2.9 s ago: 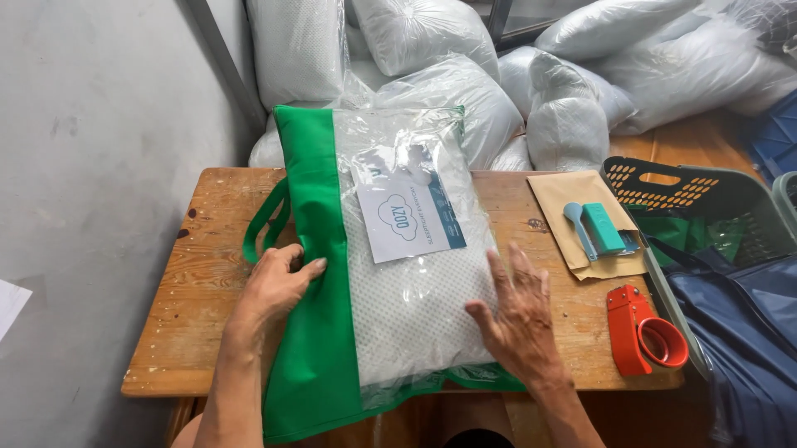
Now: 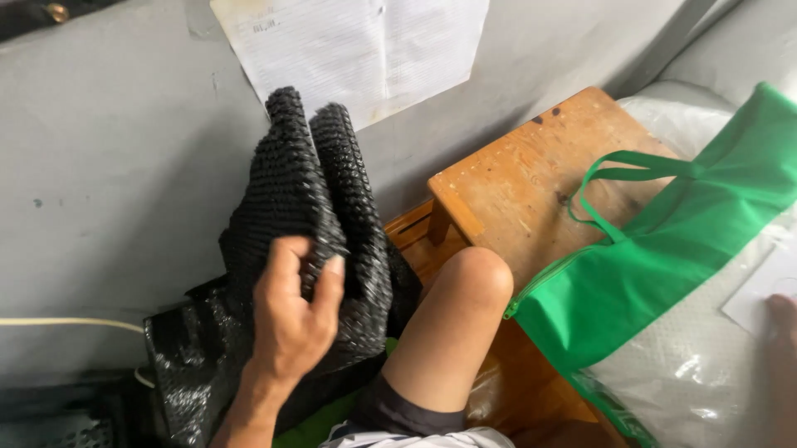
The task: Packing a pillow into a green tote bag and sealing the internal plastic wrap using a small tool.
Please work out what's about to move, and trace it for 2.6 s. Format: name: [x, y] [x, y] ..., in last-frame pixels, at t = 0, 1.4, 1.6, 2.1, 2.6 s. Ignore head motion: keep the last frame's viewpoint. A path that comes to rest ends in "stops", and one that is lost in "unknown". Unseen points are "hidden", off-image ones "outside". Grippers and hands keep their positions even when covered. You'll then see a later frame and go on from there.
black bubble wrap mailer: [309, 230] [672, 346] [685, 355] [699, 341] outside

